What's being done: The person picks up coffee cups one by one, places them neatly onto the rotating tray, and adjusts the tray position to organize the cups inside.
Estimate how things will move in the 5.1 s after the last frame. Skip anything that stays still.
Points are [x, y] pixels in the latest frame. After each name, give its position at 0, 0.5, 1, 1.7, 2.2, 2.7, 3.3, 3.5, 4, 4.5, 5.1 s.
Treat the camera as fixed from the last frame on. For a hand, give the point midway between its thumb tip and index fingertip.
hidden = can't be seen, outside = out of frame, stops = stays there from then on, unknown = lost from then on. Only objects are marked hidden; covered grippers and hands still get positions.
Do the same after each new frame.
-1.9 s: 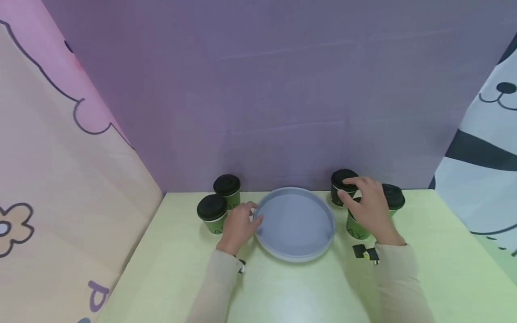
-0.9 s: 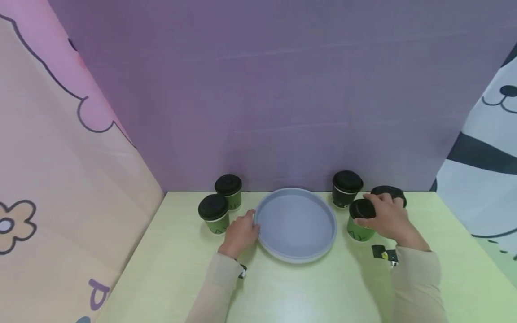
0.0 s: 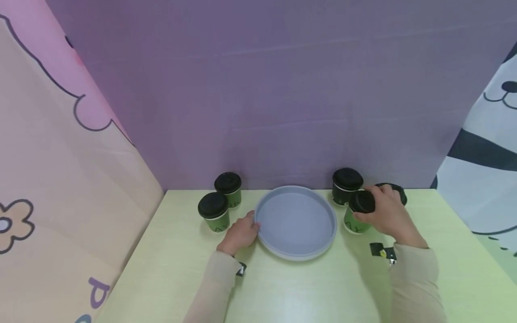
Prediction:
green coffee cup with black lid: [359, 212] [354, 203] [339, 201] [318, 205] [303, 211] [293, 215] [283, 218] [281, 219] [276, 220] [274, 220] [272, 218]
right hand: [360, 201] [356, 193] [340, 190] [318, 196] [303, 203] [291, 209] [280, 216] [279, 218] [277, 222] [276, 221] [274, 218]

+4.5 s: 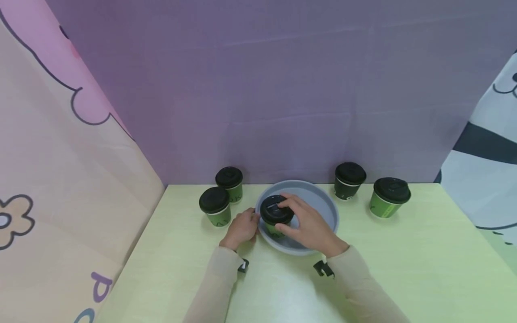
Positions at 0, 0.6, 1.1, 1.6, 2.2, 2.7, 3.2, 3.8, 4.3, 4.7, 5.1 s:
green coffee cup with black lid: [389, 197] [389, 197] [389, 197] [389, 197] [389, 197] [388, 197] [387, 197] [386, 198] [383, 192] [379, 189] [370, 189]
right hand: [278, 216] [276, 214] [289, 201] [338, 182] [381, 179] [385, 183] [384, 184] [384, 184] [382, 178] [381, 176] [371, 177]

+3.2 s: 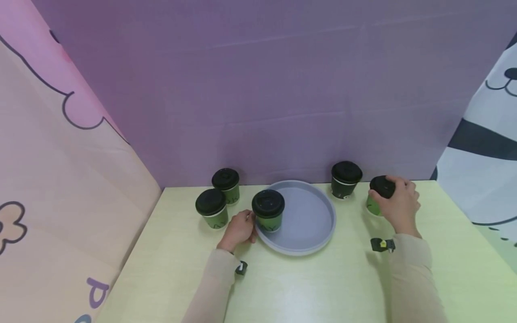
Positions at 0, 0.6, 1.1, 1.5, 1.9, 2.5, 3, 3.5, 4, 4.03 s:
green coffee cup with black lid: [383, 196] [381, 197] [378, 190] [374, 187] [365, 188] [351, 192] [343, 194] [333, 197] [324, 200] [324, 200]
right hand: [381, 182] [380, 183] [378, 176] [376, 174] [367, 176] [353, 179] [342, 182] [331, 187] [321, 192] [320, 192]

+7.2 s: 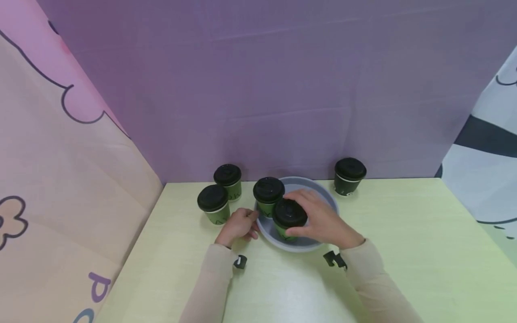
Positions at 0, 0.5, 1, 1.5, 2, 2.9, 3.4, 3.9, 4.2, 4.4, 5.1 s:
right hand: [286, 215] [284, 216] [284, 215] [286, 211] [317, 188] [347, 167] [344, 163] [343, 164] [344, 164] [345, 165] [351, 171]

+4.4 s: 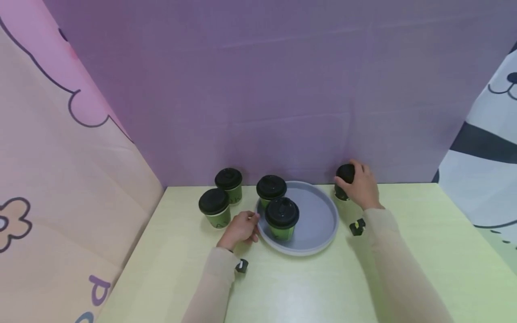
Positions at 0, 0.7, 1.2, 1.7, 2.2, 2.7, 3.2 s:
black coffee cup with black lid: [347, 182] [349, 186] [351, 188] [353, 188] [356, 183] [349, 185] [333, 194]
right hand: [344, 169] [350, 175] [354, 179] [356, 180] [359, 174] [350, 175] [331, 187]

